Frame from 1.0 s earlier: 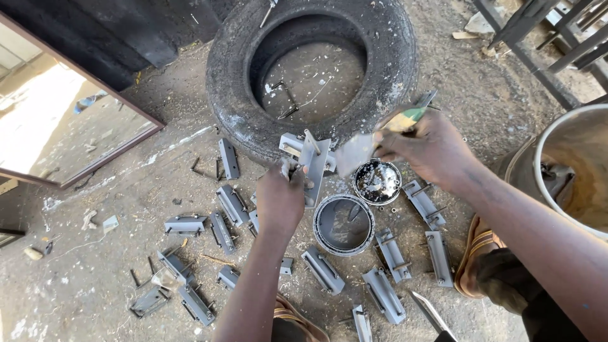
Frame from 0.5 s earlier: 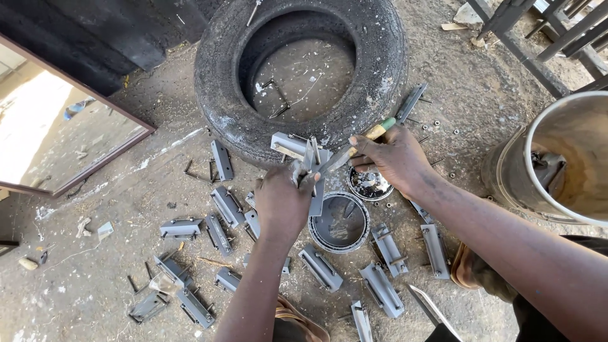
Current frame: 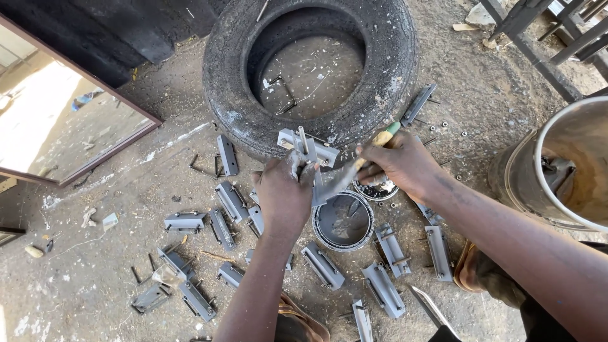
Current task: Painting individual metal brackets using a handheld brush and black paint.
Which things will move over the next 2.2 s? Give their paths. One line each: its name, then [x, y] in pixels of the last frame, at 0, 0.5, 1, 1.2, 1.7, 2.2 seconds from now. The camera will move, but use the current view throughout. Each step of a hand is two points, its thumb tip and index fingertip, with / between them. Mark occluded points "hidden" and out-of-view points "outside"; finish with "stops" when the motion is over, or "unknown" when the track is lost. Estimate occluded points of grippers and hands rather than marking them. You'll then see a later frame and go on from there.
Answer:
paintbrush with green-tipped wooden handle: [358, 163] [365, 159] [362, 184] [378, 150] [393, 108] [357, 161]
gray metal angle bracket with bolts: [311, 169] [306, 168] [305, 168] [302, 167] [277, 162] [297, 161]
left hand: [311, 172]/[303, 176] [308, 167]/[300, 174] [302, 166]/[299, 171] [290, 171]/[285, 164] [268, 165]/[270, 159] [284, 166]/[283, 168]
right hand: [360, 155]/[359, 157] [367, 154]/[366, 152] [355, 176]/[362, 166] [378, 145]/[376, 134] [401, 102]/[398, 101] [353, 155]/[350, 156]

